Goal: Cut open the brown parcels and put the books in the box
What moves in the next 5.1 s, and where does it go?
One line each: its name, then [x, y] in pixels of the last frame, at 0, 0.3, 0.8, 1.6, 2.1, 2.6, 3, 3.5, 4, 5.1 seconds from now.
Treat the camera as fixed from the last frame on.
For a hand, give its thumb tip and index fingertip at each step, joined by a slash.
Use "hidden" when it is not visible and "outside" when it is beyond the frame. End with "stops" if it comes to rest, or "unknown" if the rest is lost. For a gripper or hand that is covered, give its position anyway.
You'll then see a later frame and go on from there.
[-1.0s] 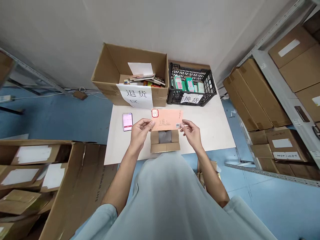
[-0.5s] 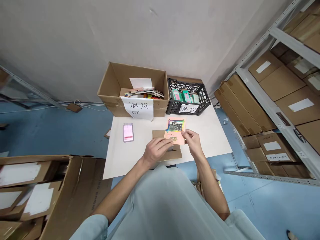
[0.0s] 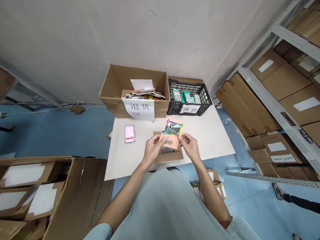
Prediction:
thin salmon-pink book: [171, 133] [174, 139] [177, 132] [181, 132] [179, 130] [177, 129] [174, 128] [170, 127] [175, 128] [175, 125]
left hand: [168, 138]/[166, 139] [171, 140]/[170, 142] [178, 134]/[173, 133] [180, 136]/[173, 132] [177, 133]/[173, 133] [180, 137]/[179, 135] [170, 130]/[165, 130] [173, 129]/[168, 129] [171, 130]/[166, 127] [169, 125]/[167, 128]
right hand: [180, 136]/[179, 135] [182, 138]/[179, 133] [185, 134]/[183, 135] [186, 130]/[181, 132] [185, 127]/[180, 128] [178, 130]/[174, 133] [181, 125]/[175, 128] [178, 126]/[175, 126] [179, 125]/[175, 127] [184, 125]/[179, 124]

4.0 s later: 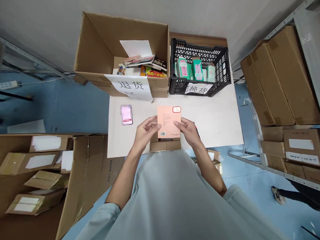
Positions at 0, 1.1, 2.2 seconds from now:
thin salmon-pink book: [169, 122] [167, 122] [165, 136]
left hand: [163, 125]/[159, 118] [156, 124]/[157, 123] [161, 140]/[161, 136]
right hand: [174, 122]/[170, 120] [179, 123]/[174, 119] [171, 139]/[169, 135]

